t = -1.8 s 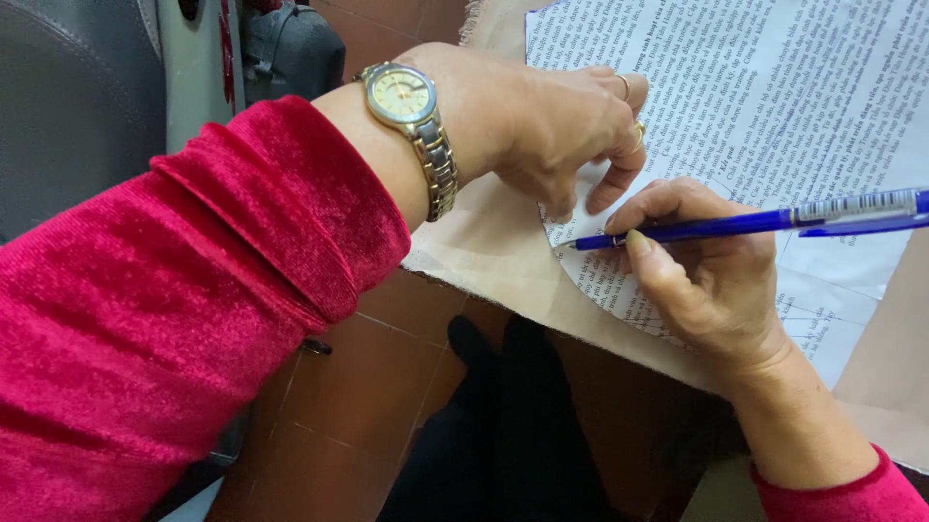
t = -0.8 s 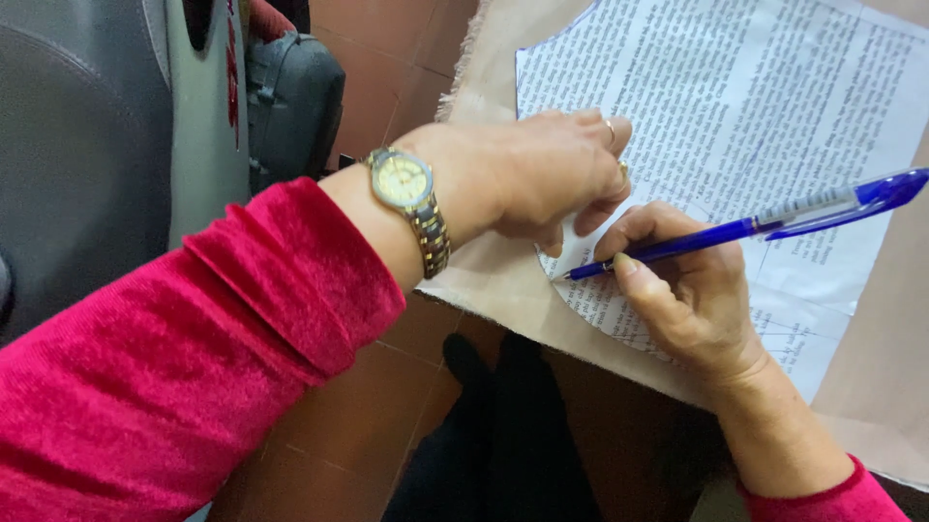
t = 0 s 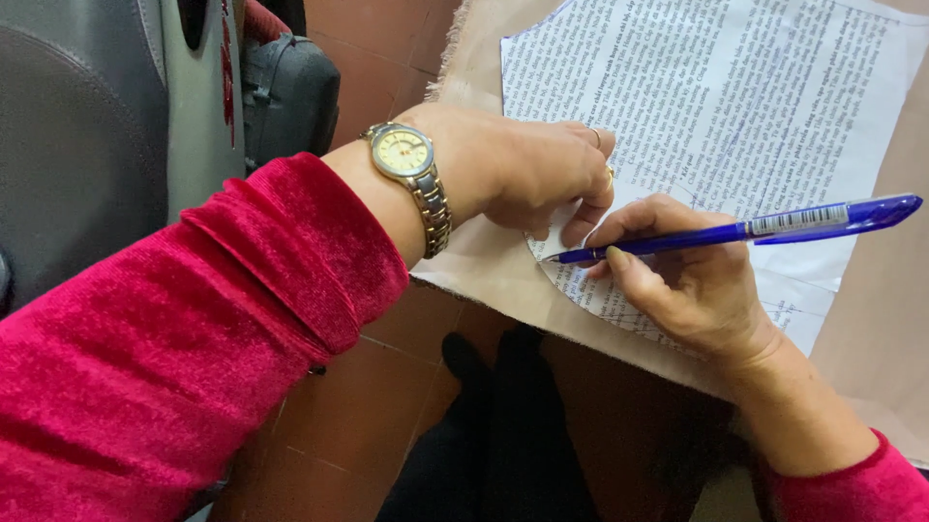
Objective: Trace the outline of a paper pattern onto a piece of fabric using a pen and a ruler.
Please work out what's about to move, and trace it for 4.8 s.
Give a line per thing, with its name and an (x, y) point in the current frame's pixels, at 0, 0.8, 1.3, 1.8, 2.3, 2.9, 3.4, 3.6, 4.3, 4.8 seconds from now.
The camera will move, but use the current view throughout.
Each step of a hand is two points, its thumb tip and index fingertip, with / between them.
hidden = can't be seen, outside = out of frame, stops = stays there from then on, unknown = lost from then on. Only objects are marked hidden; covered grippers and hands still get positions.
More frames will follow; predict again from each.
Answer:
blue ballpoint pen: (733, 232) (727, 232) (726, 231) (725, 229) (733, 218) (726, 218) stops
left hand: (533, 222)/(558, 248) (531, 222)/(560, 245) (533, 219)/(560, 248) (534, 257)/(557, 247) (540, 251)/(566, 242) (571, 233)/(577, 252) (575, 233)/(572, 252) (586, 230)/(567, 248) (561, 235)/(566, 262) (557, 239)/(566, 268)

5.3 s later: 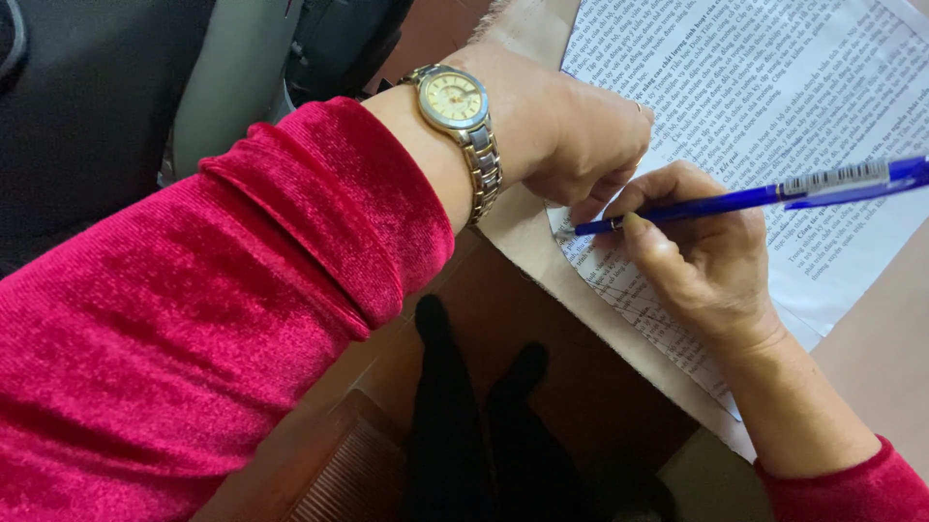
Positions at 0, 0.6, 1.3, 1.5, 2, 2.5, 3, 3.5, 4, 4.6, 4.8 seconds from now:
blue ballpoint pen: (758, 197) (758, 192) (758, 189) (757, 191) (767, 180) (767, 187) (768, 218) (764, 213) (767, 209) (769, 201) (767, 199)
left hand: (564, 184)/(577, 226) (555, 234)/(567, 219) (546, 228)/(567, 223) (545, 222)/(565, 222) (590, 213)/(574, 232) (555, 211)/(581, 237) (558, 234)/(574, 239) (551, 233)/(575, 237) (557, 229)/(576, 244) (546, 210)/(575, 252) (560, 222)/(584, 245)
right hand: (625, 214)/(621, 209) (631, 218)/(620, 217) (635, 220)/(623, 223) (629, 220)/(620, 211) (639, 217)/(635, 223) (638, 223)/(629, 225) (636, 240)/(624, 234) (638, 238)/(628, 237) (640, 240)/(625, 236) (647, 246)/(631, 246) (646, 246)/(630, 245)

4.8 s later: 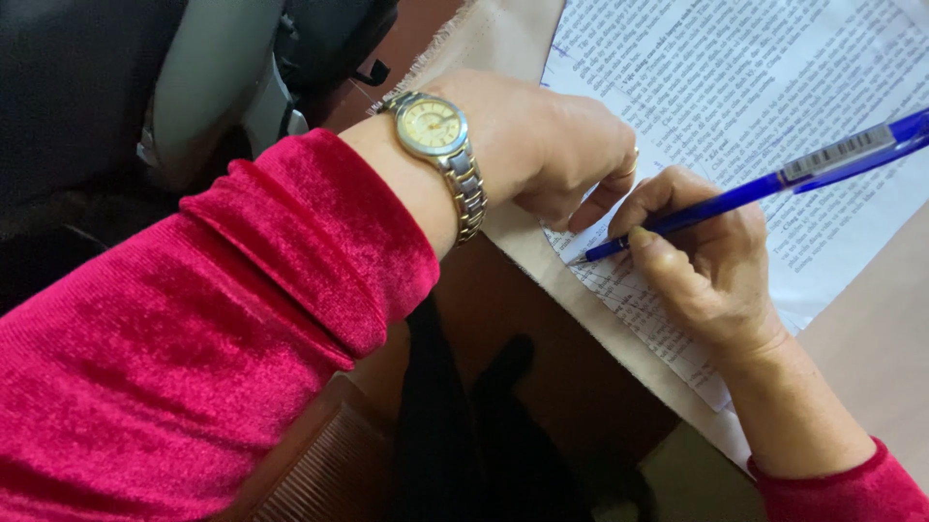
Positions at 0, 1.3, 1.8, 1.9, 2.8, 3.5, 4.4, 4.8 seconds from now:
blue ballpoint pen: (758, 188) (752, 196) (792, 242) (787, 245) (787, 241) (787, 236) (801, 222) (800, 223)
left hand: (548, 207)/(572, 232) (584, 242)/(604, 232) (573, 257)/(584, 246) (572, 258)/(583, 246) (575, 256)/(587, 249) (578, 253)/(586, 242) (573, 256)/(587, 248) (593, 279)/(592, 240)
right hand: (634, 234)/(618, 233) (624, 233)/(607, 228) (657, 256)/(634, 246) (652, 254)/(630, 238) (645, 258)/(630, 242) (646, 257)/(636, 249) (665, 268)/(643, 261) (664, 266)/(644, 260)

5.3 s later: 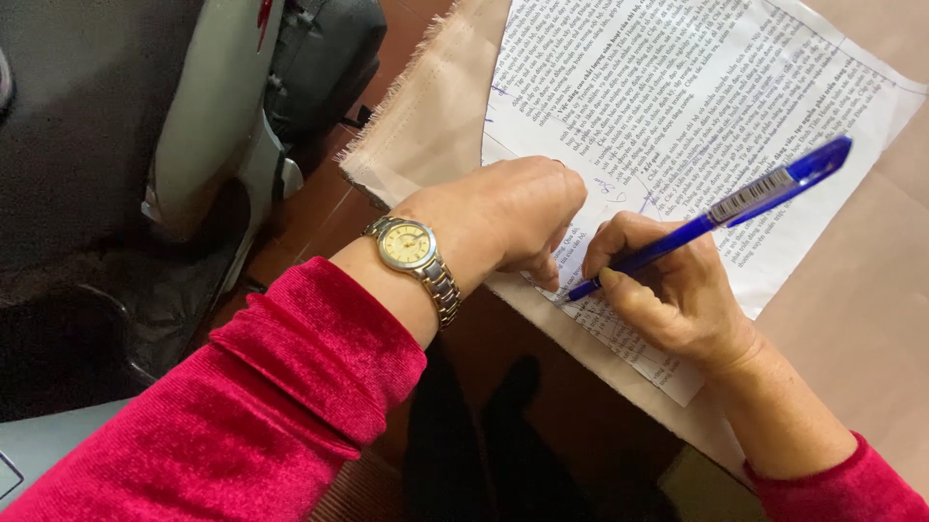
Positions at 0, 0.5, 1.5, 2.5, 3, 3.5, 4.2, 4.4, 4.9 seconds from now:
blue ballpoint pen: (703, 225) (757, 293) (742, 277) (751, 267) (748, 261) (742, 260) (736, 258) (765, 269) (771, 294)
left hand: (547, 290)/(543, 257) (546, 290)/(541, 259) (542, 289)/(537, 261) (544, 289)/(541, 259) (549, 291)/(557, 287) (573, 307)/(567, 290) (587, 309)/(572, 272) (587, 315)/(567, 275) (596, 321)/(578, 257)
right hand: (598, 280)/(585, 279) (624, 305)/(605, 301) (611, 297)/(599, 292) (619, 297)/(606, 292) (626, 297)/(613, 295) (630, 301)/(618, 302) (624, 305)/(614, 306) (643, 310)/(625, 310) (650, 313)/(633, 313)

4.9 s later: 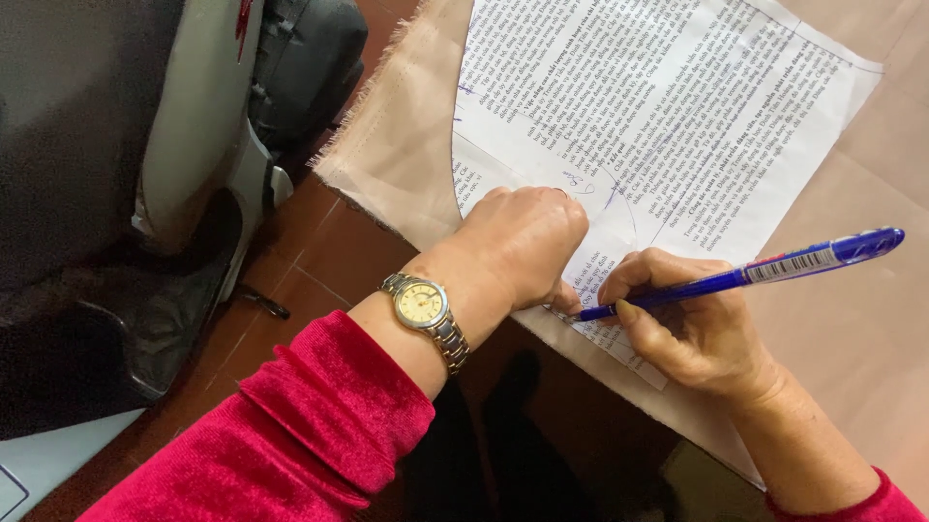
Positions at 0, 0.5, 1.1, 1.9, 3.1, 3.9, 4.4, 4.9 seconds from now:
blue ballpoint pen: (733, 278) (735, 269) (782, 300) (773, 311) (777, 306) (787, 321) (800, 317) (809, 337)
left hand: (576, 313)/(556, 251) (576, 318)/(557, 249) (578, 319)/(551, 256) (589, 323)/(584, 291) (596, 331)/(588, 275) (607, 339)/(591, 265) (607, 340)/(593, 267) (621, 350)/(597, 268)
right hand: (620, 302)/(605, 302) (629, 307)/(614, 313) (658, 319)/(643, 317) (650, 324)/(636, 323) (659, 328)/(647, 334) (662, 334)/(653, 337) (679, 343)/(665, 345) (684, 345)/(670, 349)

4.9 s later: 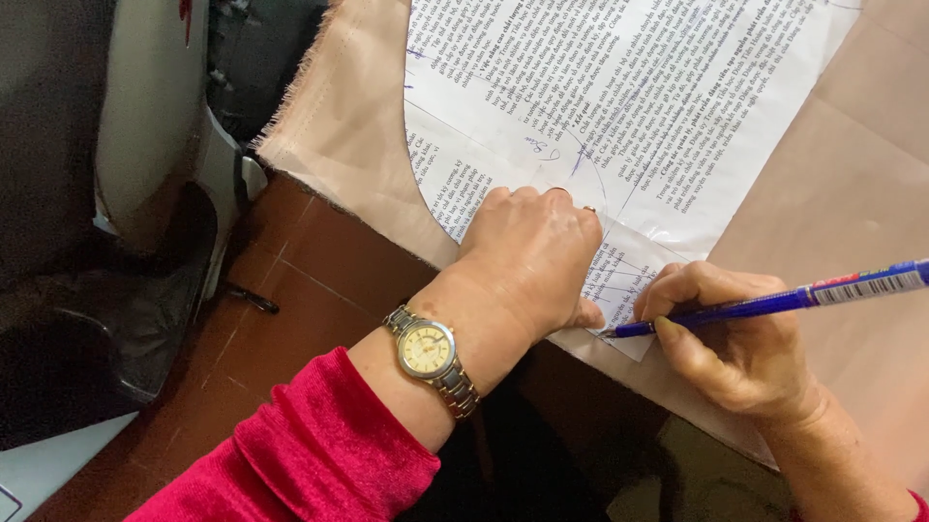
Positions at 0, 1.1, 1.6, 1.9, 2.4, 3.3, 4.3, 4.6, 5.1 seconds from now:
blue ballpoint pen: (790, 300) (805, 306) (805, 303) (806, 306) (806, 305) (806, 297) outside (826, 306) (693, 106)
left hand: (602, 325)/(574, 241) (617, 336)/(574, 250) (613, 334)/(576, 251) (618, 337)/(576, 251) (623, 342)/(577, 250) (627, 345)/(574, 260) (624, 344)/(567, 266) (623, 342)/(569, 255) (571, 266)/(556, 274)
right hand: (661, 316)/(648, 321) (674, 328)/(663, 334) (680, 332)/(667, 336) (676, 330)/(663, 332) (681, 332)/(673, 337) (685, 329)/(689, 347) (810, 248)/(782, 222) (754, 204)/(723, 179) (665, 63)/outside

